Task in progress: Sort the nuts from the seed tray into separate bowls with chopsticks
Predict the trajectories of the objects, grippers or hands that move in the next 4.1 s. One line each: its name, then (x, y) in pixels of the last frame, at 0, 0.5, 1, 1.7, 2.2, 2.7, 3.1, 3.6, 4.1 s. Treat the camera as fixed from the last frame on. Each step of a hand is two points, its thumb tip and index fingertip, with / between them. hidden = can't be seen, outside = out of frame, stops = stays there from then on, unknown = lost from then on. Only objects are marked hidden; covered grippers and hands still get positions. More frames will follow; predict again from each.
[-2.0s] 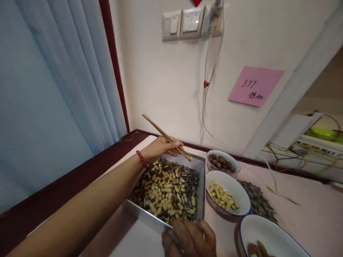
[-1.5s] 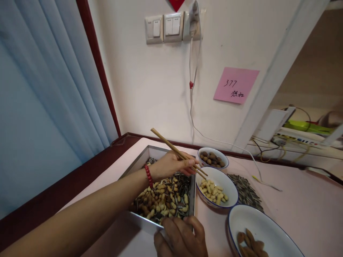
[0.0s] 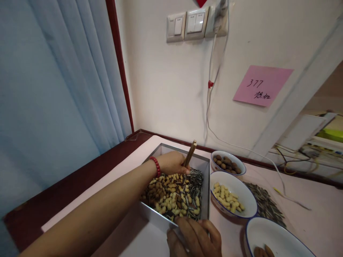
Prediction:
pair of wooden chopsticks: (189, 157) (181, 149) (180, 148) (183, 151) (182, 147) (193, 132) (218, 146) (169, 138) (166, 146)
left hand: (189, 173)/(189, 176) (192, 164)/(186, 166) (195, 164)/(186, 165) (190, 167)/(188, 168) (188, 161)/(186, 164) (213, 148)/(208, 151) (241, 165)/(235, 168) (182, 152)/(175, 155) (173, 158)/(169, 161)

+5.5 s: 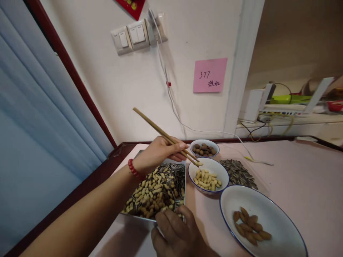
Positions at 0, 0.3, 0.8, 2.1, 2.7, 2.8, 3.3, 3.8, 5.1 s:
pair of wooden chopsticks: (167, 137) (174, 141) (133, 149) (135, 147) (170, 141) (163, 140) (145, 148) (150, 153) (152, 156)
left hand: (190, 146)/(189, 148) (197, 151)/(194, 155) (152, 158)/(149, 160) (154, 153)/(152, 156) (193, 148)/(191, 152) (185, 146)/(183, 150) (163, 157)/(160, 159) (163, 159)/(162, 162) (165, 161)/(163, 163)

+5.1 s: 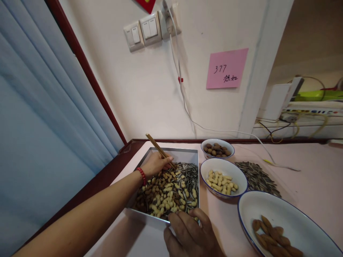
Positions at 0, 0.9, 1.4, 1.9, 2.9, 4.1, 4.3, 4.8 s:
pair of wooden chopsticks: (162, 153) (168, 160) (168, 163) (170, 169) (170, 167) (172, 165) (169, 160) (167, 158)
left hand: (175, 158)/(174, 161) (184, 169)/(186, 168) (182, 172)/(188, 172) (182, 177)/(189, 178) (183, 178)/(189, 180) (184, 174)/(187, 173) (183, 169)/(184, 169) (183, 166)/(181, 168)

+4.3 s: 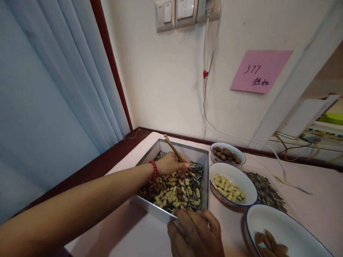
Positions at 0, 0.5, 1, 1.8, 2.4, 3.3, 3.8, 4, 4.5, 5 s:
pair of wooden chopsticks: (177, 154) (176, 152) (171, 147) (173, 148) (197, 137) (171, 143) (173, 147) (170, 143) (169, 129) (201, 132)
left hand: (190, 166)/(191, 167) (192, 163)/(188, 165) (188, 155)/(187, 158) (188, 157)/(185, 160) (220, 145)/(220, 149) (186, 155)/(181, 156) (185, 157)/(184, 159) (183, 153)/(181, 155) (186, 135)/(189, 138) (223, 141)/(223, 144)

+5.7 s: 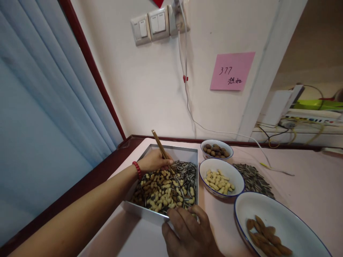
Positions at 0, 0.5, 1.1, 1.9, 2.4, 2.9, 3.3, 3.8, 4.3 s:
pair of wooden chopsticks: (163, 151) (163, 151) (158, 147) (181, 135) (166, 150) (168, 153) (165, 149) (170, 132) (173, 132)
pale peanut: hidden hidden hidden hidden hidden hidden (179, 172) (200, 154) hidden
left hand: (176, 163)/(174, 164) (174, 162)/(173, 165) (172, 157)/(170, 160) (201, 141)/(201, 145) (180, 161)/(177, 163) (181, 165)/(179, 165) (180, 160)/(177, 163) (188, 138)/(191, 142) (193, 138)/(192, 143)

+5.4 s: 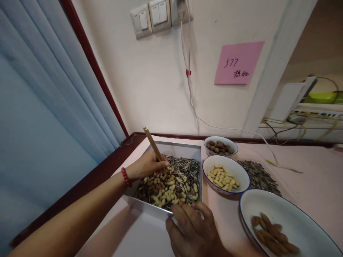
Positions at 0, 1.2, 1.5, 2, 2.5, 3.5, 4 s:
pair of wooden chopsticks: (156, 151) (159, 145) (168, 152) (162, 152) (165, 155) (169, 161) (170, 163)
left hand: (173, 164)/(168, 168) (173, 162)/(173, 164) (178, 166)/(177, 168) (177, 164)/(177, 166) (176, 166)/(179, 167) (178, 170)/(181, 170) (178, 172)/(181, 172)
right hand: (175, 224)/(170, 221) (172, 216)/(169, 221) stops

